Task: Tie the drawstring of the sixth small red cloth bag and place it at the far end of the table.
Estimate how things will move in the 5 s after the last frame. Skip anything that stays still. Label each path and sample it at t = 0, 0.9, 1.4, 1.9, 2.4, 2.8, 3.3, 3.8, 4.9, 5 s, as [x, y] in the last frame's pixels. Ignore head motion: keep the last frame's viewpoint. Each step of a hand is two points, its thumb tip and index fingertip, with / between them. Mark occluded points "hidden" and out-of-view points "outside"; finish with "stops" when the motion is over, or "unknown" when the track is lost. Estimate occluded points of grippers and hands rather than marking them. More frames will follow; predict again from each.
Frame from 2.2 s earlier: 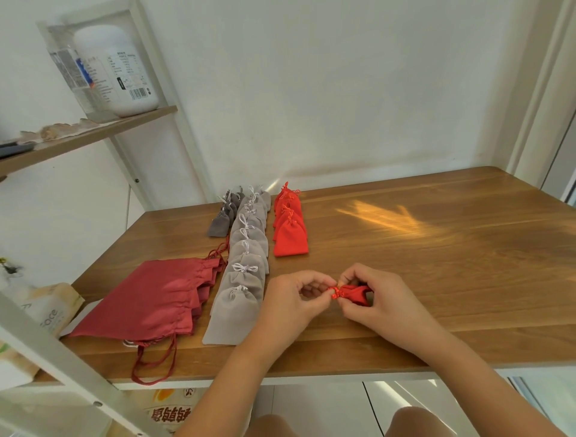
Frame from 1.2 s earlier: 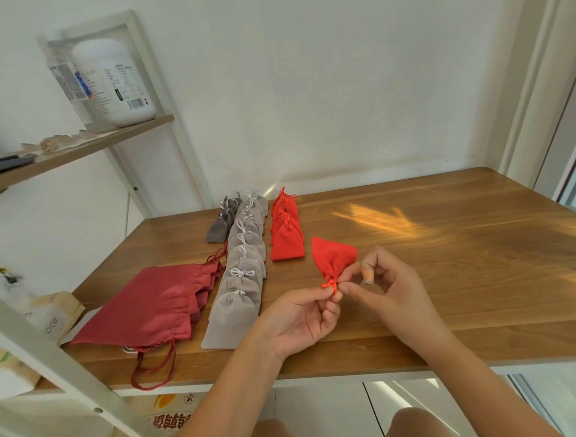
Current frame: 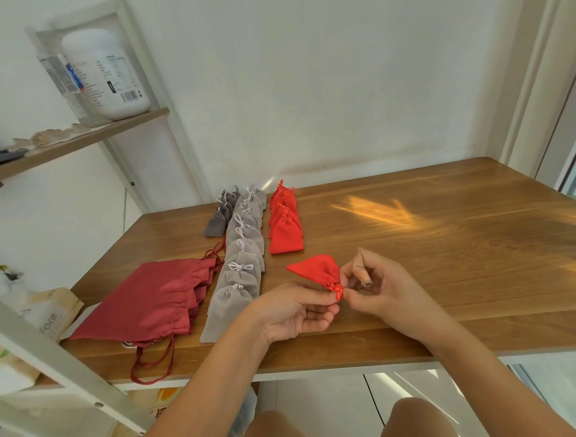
small red drawstring bag: [320, 270] [318, 272] [328, 260] [318, 261] [320, 264] [330, 263] [307, 267] [287, 253] [279, 240] [279, 240]
left hand: [339, 301]/[344, 303] [340, 296]/[347, 291] [343, 284]/[351, 278] [339, 284]/[350, 281] [337, 278]/[345, 276] [336, 280]/[340, 289] [301, 268]/[289, 250] [277, 235]/[280, 234] [254, 221]/[257, 222] [234, 222]/[239, 225]
right hand: [342, 295]/[364, 285] [339, 292]/[364, 283] [349, 285]/[368, 278] [343, 284]/[367, 279] [345, 278]/[375, 276] [348, 280]/[377, 283] [323, 257]/[333, 255] [303, 236]/[324, 231] [322, 254]/[325, 239] [321, 255]/[324, 239]

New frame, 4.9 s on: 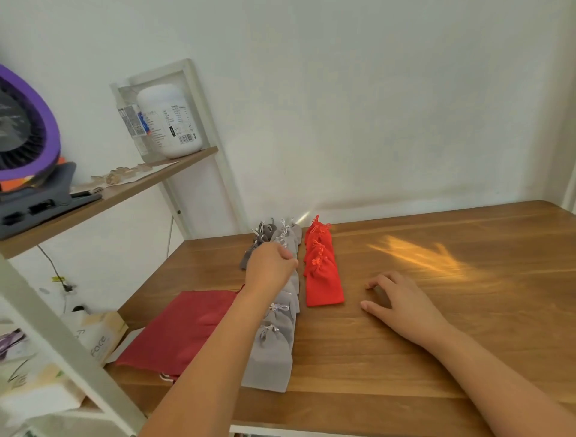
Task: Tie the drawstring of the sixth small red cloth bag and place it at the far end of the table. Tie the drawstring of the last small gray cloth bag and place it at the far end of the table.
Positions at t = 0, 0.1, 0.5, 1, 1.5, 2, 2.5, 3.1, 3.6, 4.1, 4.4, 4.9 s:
bunch of large dark red cloth bags: [180, 330] [180, 330] [181, 332] [177, 296] [286, 311] [341, 338] [407, 320] [369, 399] [384, 429] stops
small gray drawstring bag: [124, 345] [124, 345] [124, 345] [124, 345] [124, 345] [124, 345] [181, 361] [290, 308] [336, 379] [328, 383] [341, 367] [329, 264]
left hand: [291, 261]/[294, 262] [272, 262]/[277, 265] [220, 362]/[215, 332] [162, 298]/[174, 298] [242, 260]/[254, 276] [283, 304]/[284, 299] [182, 363]/[178, 374] [296, 289]/[300, 295] [314, 293]/[336, 302] [301, 323]/[311, 311] [284, 294]/[272, 336] [258, 286]/[257, 318]
right hand: [359, 300]/[363, 283] [359, 301]/[362, 283] [359, 303]/[360, 288] [359, 324]/[356, 309] [364, 311]/[349, 295] [354, 284]/[350, 285] [412, 307]/[393, 290] [345, 310]/[340, 298] [356, 314]/[357, 341] [392, 333]/[381, 339] [409, 291]/[407, 320] [435, 275]/[423, 300]

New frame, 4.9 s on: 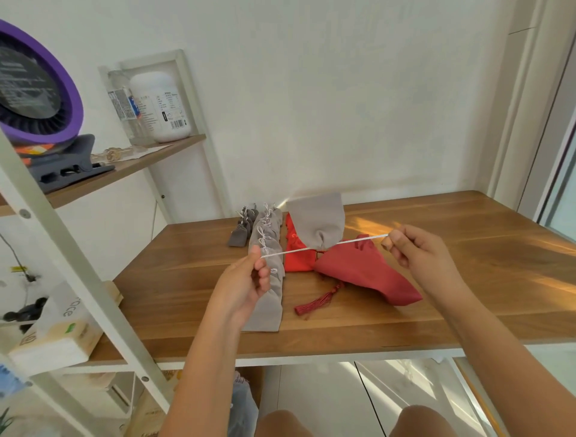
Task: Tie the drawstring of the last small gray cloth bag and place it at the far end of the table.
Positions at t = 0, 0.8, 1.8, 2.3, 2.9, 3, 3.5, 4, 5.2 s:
small gray drawstring bag: [318, 220] [322, 263] [326, 314] [318, 307] [321, 314] [323, 314] [336, 304] [336, 319] [340, 296]
left hand: [258, 244]/[259, 266] [276, 237]/[282, 241] [329, 306]/[341, 308] [321, 287]/[337, 308] [325, 304]/[333, 299] [326, 305]/[332, 298] [339, 305]/[338, 295] [324, 303]/[326, 294] [331, 292]/[326, 290]
right hand: [392, 231]/[384, 249] [368, 233]/[362, 238] [329, 305]/[323, 295] [322, 302]/[327, 291] [329, 316]/[326, 300] [333, 319]/[326, 305] [348, 309]/[340, 288] [337, 316]/[336, 312] [358, 274]/[344, 281]

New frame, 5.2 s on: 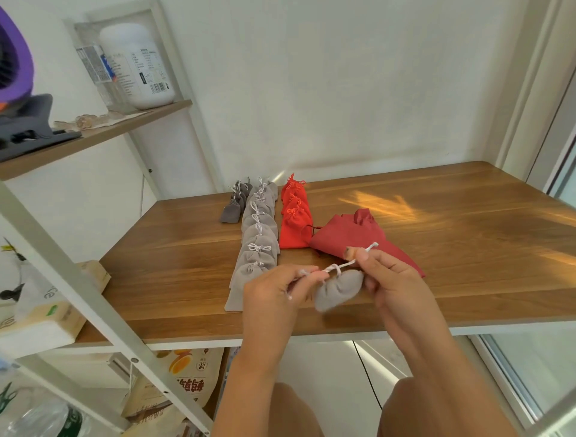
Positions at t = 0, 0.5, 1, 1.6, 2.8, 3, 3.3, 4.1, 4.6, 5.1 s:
small gray drawstring bag: [337, 289] [330, 285] [330, 306] [342, 327] [327, 300] [325, 276] [323, 256] [351, 279] [346, 301] [354, 313]
left hand: [328, 272]/[323, 270] [286, 257]/[302, 269] [289, 259]/[297, 283] [323, 278]/[323, 310] [310, 279]/[321, 303] [313, 286]/[321, 293] [313, 290]/[317, 281] [324, 278]/[328, 272] [327, 281]/[323, 274] [323, 281]/[330, 276]
right hand: [358, 252]/[343, 260] [356, 244]/[347, 261] [339, 268]/[343, 285] [333, 276]/[323, 282] [326, 265]/[316, 272] [331, 273]/[326, 284] [326, 276]/[334, 292] [325, 287]/[331, 285] [328, 286]/[333, 271] [336, 288]/[353, 270]

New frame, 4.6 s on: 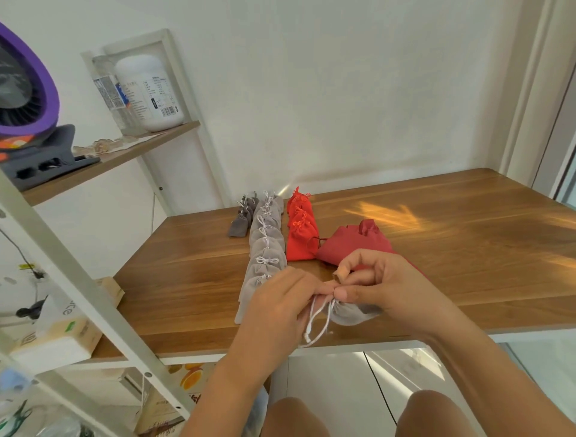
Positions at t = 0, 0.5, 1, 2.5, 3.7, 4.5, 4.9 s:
small gray drawstring bag: [353, 312] [360, 323] [356, 327] [343, 329] [350, 302] stops
left hand: [333, 292]/[329, 285] [330, 292]/[336, 287] [335, 302]/[334, 290] [298, 300]/[301, 286] [314, 279]/[320, 285] [319, 275]/[321, 284] [324, 273]/[327, 281]
right hand: [334, 297]/[338, 282] [342, 299]/[359, 281] [336, 303]/[362, 284] [320, 303]/[310, 296] [340, 275]/[342, 276] [349, 278]/[342, 269] [342, 282]/[332, 274]

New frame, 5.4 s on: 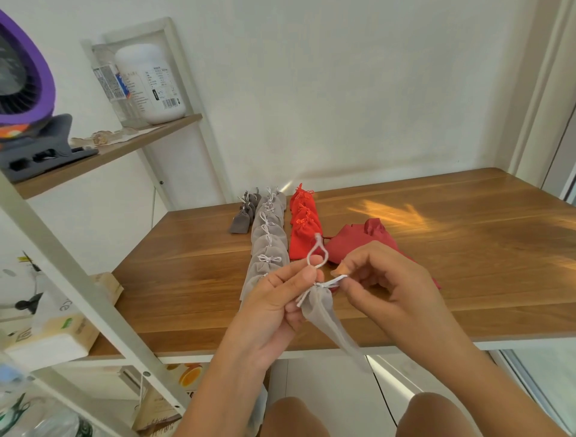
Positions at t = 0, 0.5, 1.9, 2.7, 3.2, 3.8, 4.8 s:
small gray drawstring bag: [329, 320] [343, 325] [343, 272] [376, 323] [363, 327] [353, 327] [341, 331]
left hand: [322, 280]/[324, 272] [317, 281]/[319, 281] [333, 291]/[339, 287] [346, 289]/[346, 282] [344, 290]/[347, 284] [328, 290]/[336, 288] [325, 297]/[323, 292]
right hand: [341, 283]/[339, 281] [347, 290]/[343, 287] [334, 299]/[335, 300] [340, 294]/[345, 285] [341, 303]/[347, 298] [337, 293]/[354, 285] [340, 293]/[359, 282]

